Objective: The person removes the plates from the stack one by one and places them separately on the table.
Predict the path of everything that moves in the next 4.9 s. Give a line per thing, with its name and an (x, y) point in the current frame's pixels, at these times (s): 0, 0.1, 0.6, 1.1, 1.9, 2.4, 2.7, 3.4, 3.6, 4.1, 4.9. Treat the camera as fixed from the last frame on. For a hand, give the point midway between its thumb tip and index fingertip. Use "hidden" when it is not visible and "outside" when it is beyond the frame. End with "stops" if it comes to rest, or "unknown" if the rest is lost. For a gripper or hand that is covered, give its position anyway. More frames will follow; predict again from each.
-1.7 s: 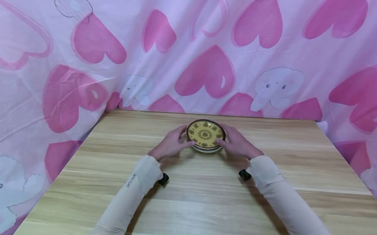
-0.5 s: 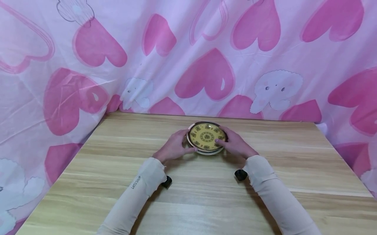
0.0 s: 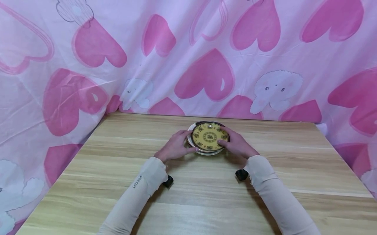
yellow patterned plate: (210, 137) (210, 137) (213, 137) (219, 136) (223, 134) (227, 133) (231, 132) (236, 132) (236, 132) (239, 133) (244, 134)
right hand: (220, 134) (220, 134) (224, 133) (230, 132) (234, 130) (239, 129) (242, 128) (248, 128) (249, 129) (250, 130) (256, 130)

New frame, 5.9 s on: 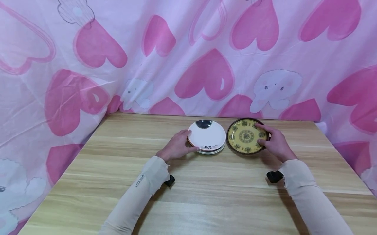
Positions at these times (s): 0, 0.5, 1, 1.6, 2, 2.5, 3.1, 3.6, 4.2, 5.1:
right hand: (259, 133) (257, 134) (256, 135) (255, 138) (255, 139) (254, 139) (254, 138) (251, 129) (229, 128) (221, 132)

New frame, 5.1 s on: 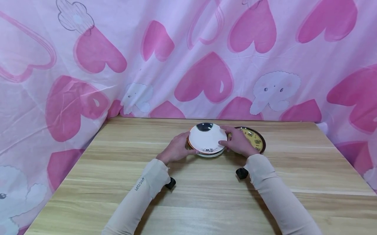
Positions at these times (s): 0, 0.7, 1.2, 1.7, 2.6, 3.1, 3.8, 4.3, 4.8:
white plate with black floral design: (208, 138) (211, 138) (213, 138) (215, 137) (218, 136) (225, 136) (229, 139) (231, 141) (234, 143)
right hand: (221, 135) (222, 136) (224, 137) (226, 135) (230, 132) (235, 131) (240, 134) (242, 135) (245, 136)

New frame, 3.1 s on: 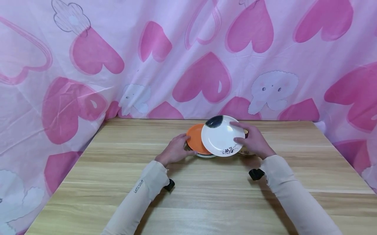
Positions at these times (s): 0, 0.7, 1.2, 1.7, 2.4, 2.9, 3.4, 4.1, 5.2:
white plate with black floral design: (223, 136) (228, 139) (230, 141) (233, 143) (236, 146) (239, 149) (241, 154) (245, 162) (250, 170)
right hand: (234, 131) (238, 134) (241, 135) (243, 136) (245, 139) (248, 142) (250, 146) (252, 154) (257, 162)

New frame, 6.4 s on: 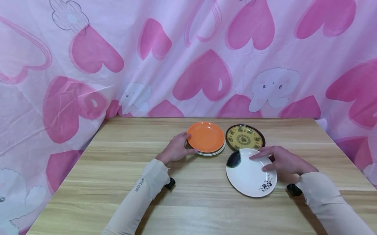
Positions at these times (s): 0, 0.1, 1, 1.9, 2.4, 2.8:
right hand: (258, 166) (258, 167) (258, 171) (259, 172) (262, 166) (248, 145)

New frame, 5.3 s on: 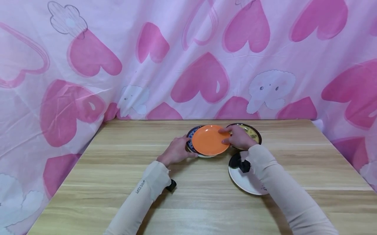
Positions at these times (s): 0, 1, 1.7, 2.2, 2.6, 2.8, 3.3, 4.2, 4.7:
orange plate: (211, 140) (211, 137) (211, 139) (213, 138) (213, 142) (213, 143) (212, 149) (210, 163) (208, 171)
right hand: (222, 137) (221, 133) (219, 134) (222, 133) (221, 136) (221, 137) (219, 142) (214, 154) (212, 160)

